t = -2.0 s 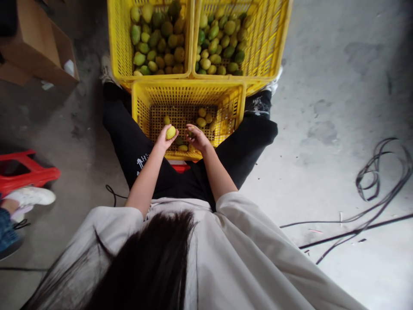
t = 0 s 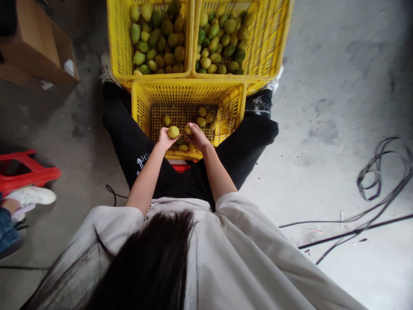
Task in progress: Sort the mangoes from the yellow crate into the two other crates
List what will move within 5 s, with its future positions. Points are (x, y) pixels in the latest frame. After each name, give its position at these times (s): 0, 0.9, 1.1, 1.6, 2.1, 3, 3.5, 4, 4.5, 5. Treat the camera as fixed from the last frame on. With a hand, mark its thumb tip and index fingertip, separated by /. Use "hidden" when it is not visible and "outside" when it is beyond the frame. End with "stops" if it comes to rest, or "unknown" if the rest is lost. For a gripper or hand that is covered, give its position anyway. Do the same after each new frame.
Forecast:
small green mango: (188, 130) (194, 132) (192, 130) (191, 128) (193, 131) (194, 128) (194, 126) (196, 129) (197, 134) (198, 128)
left hand: (169, 127)/(171, 125) (176, 126)/(173, 128) (171, 123)/(173, 124) (176, 122)/(173, 122) (173, 122)/(176, 122) (171, 119)/(173, 122) (169, 120)/(172, 121) (172, 120)/(174, 121) (171, 114)/(172, 119) (170, 119)/(173, 120)
right hand: (184, 120)/(187, 124) (189, 118)/(192, 124) (188, 123)/(192, 122) (190, 116)/(189, 122) (190, 122)/(190, 121) (196, 117)/(191, 121) (196, 116)/(194, 120) (196, 118)/(195, 122) (195, 126)/(200, 127) (199, 119)/(197, 126)

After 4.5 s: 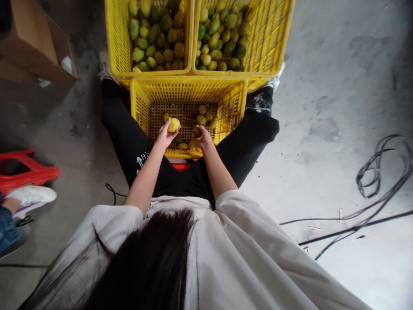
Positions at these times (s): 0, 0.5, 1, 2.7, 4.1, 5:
left hand: (171, 111)/(172, 117) (170, 117)/(173, 118) (166, 115)/(172, 118) (167, 120)/(169, 116) (170, 115)/(170, 119) (169, 116)/(172, 120)
right hand: (195, 124)/(199, 125) (199, 117)/(197, 124) (199, 121)/(198, 120) (192, 120)/(192, 121) (195, 120)/(193, 117) (195, 116)/(198, 120)

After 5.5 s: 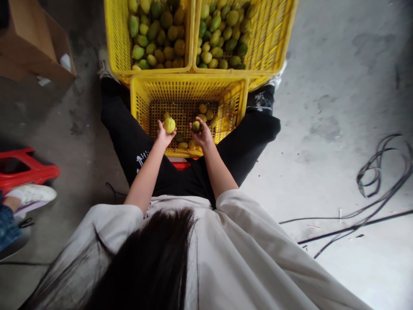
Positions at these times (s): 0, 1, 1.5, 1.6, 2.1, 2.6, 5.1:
yellow mango: (169, 125) (170, 127) (169, 129) (169, 131) (156, 77) hidden hidden
small green mango: (196, 126) (196, 127) (195, 128) (197, 130) (215, 79) hidden hidden
large yellow mango: hidden hidden hidden hidden (193, 144) (193, 144) (182, 121)
left hand: (160, 114)/(169, 117) (169, 118)/(170, 117) (166, 121)/(168, 120) (166, 124)/(168, 125) (137, 80)/(145, 70) outside (175, 125)/(180, 127)
right hand: (196, 115)/(197, 118) (197, 119)/(197, 121) (198, 120)/(198, 121) (197, 124)/(196, 126) (233, 83)/(226, 78) outside unknown

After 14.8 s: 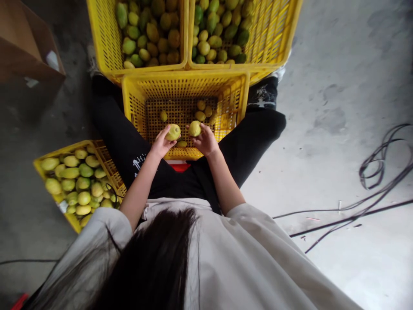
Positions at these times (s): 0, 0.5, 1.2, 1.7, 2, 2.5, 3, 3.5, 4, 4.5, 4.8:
left hand: (170, 121)/(171, 123) (164, 121)/(169, 123) (164, 123)/(169, 123) (163, 116)/(169, 124) (166, 122)/(169, 124) (169, 124)/(168, 124) (171, 125)/(169, 124) (164, 121)/(168, 119) (171, 123)/(171, 125) (168, 119)/(171, 123) (171, 122)/(172, 126)
right hand: (195, 119)/(195, 124) (192, 119)/(194, 123) (194, 120)/(195, 122) (193, 118)/(194, 124) (196, 120)/(194, 123) (192, 129)/(196, 123) (190, 125)/(191, 122) (196, 115)/(194, 123) (193, 120)/(191, 123) stops

